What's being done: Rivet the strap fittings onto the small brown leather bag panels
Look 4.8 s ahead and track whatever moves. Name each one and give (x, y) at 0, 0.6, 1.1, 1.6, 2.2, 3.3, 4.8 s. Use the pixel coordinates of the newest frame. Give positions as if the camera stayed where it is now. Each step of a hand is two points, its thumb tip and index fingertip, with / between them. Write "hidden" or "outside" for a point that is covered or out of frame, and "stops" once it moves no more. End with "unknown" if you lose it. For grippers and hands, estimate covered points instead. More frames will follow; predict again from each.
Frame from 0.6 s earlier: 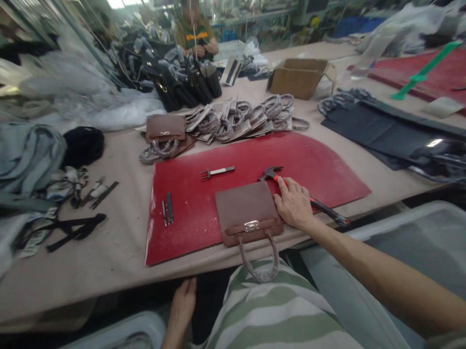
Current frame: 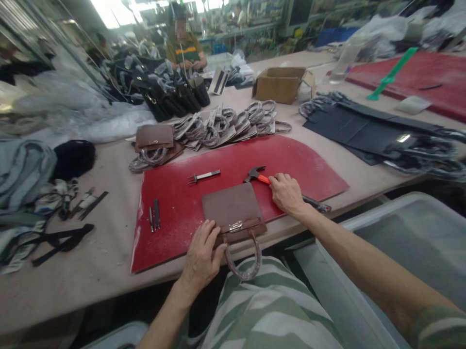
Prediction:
brown leather bag panel with handle: (234, 215) (234, 215) (235, 216) (232, 213) (226, 210) (227, 212) (228, 207)
left hand: (220, 244)/(219, 229) (195, 253)/(196, 247) (208, 238)/(212, 249) (213, 241)/(211, 234) (216, 234)/(219, 232) (209, 243)/(219, 237) (213, 239)/(217, 225)
right hand: (273, 183)/(271, 182) (271, 211)/(268, 208) (255, 224)/(256, 227) (253, 223)/(254, 227) (247, 218)/(242, 217) (256, 222)/(247, 221) (240, 222)/(237, 209)

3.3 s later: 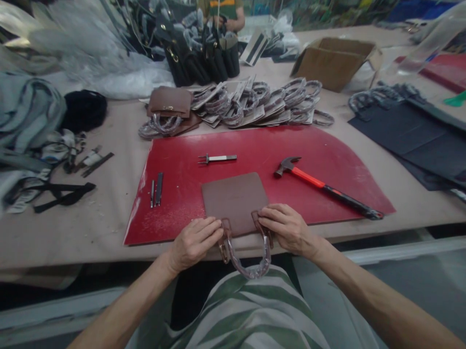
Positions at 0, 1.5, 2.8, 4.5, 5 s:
two-pronged metal punch: (218, 158) (218, 158) (217, 154) (201, 162) (201, 162)
flat black chisel punch: (159, 189) (159, 189) hidden (169, 183) (199, 197)
left hand: (210, 237)/(222, 233) (215, 234)/(222, 220) (211, 159)/(210, 158) (173, 185)/(164, 189) (207, 202)/(199, 203)
right hand: (270, 227)/(258, 223) (250, 221)/(248, 206) (249, 229)/(247, 209) stops

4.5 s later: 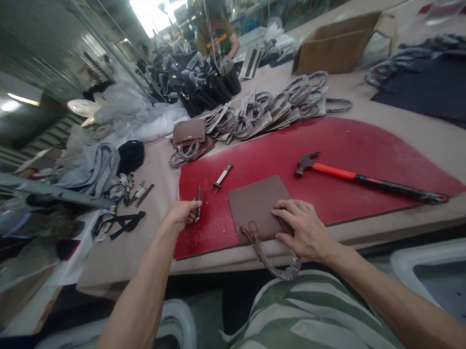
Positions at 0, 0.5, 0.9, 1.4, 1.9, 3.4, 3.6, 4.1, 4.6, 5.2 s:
claw hammer with orange and black handle: (357, 176) (357, 176) (357, 176) (357, 176) (357, 176) (357, 176) (359, 183) (353, 204) (355, 208) (358, 213)
flat black chisel punch: (199, 202) (227, 210) (239, 210) (251, 223) (254, 228) (258, 221) stops
left hand: (202, 203)/(196, 208) (233, 214)/(227, 216) (248, 215)/(241, 209) (255, 228)/(255, 221) (257, 232)/(260, 225) (260, 224)/(264, 220) stops
right hand: (280, 232)/(273, 214) (279, 235)/(273, 215) (280, 234)/(273, 215) (279, 235)/(272, 214) (280, 234)/(273, 214) (324, 195)/(324, 183) (351, 187)/(355, 184) (331, 186)/(340, 200) unknown

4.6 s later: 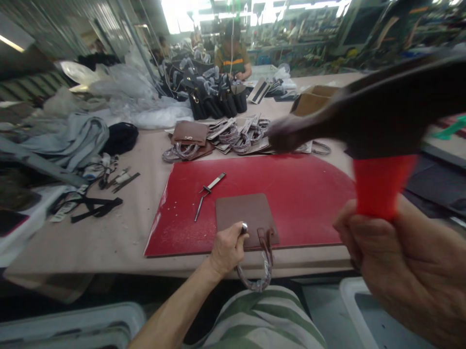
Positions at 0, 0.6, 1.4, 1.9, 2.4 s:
claw hammer with orange and black handle: (321, 232) (322, 237) (312, 223) stops
flat black chisel punch: (244, 229) (243, 230) (236, 232) (230, 231) (239, 235)

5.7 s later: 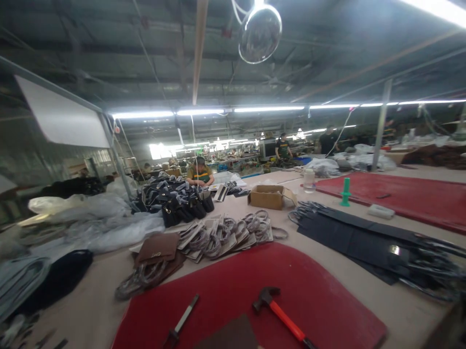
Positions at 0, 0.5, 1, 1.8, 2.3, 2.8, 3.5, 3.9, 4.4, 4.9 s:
claw hammer with orange and black handle: (306, 341) (306, 341) (306, 341) (306, 341) (306, 341) (306, 341) (306, 341) (306, 341) (299, 341) (288, 348)

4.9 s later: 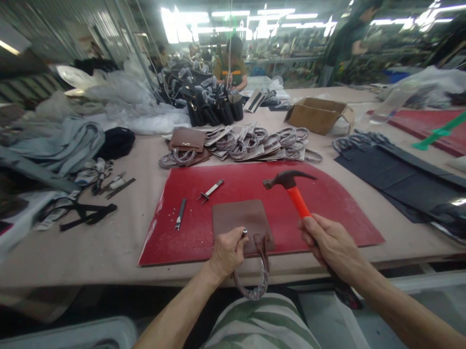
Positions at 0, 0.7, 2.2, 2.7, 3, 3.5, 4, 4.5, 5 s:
brown leather bag panel with handle: (242, 229) (242, 229) (246, 232) outside hidden hidden hidden hidden hidden
claw hammer with orange and black handle: (313, 231) (318, 249) (295, 212) stops
thin round metal punch: (244, 234) (244, 235) (202, 233) (204, 221) (200, 228) (209, 219) (208, 217) stops
left hand: (244, 237)/(247, 238) (244, 237)/(247, 239) (207, 226)/(205, 228) (207, 225)/(206, 219) (205, 227)/(208, 225) (210, 220)/(213, 218) (200, 208)/(204, 208) (191, 162)/(191, 162) (185, 126)/(183, 129)
right hand: (301, 220)/(304, 234) (302, 247)/(311, 260) (288, 256)/(279, 233) unknown

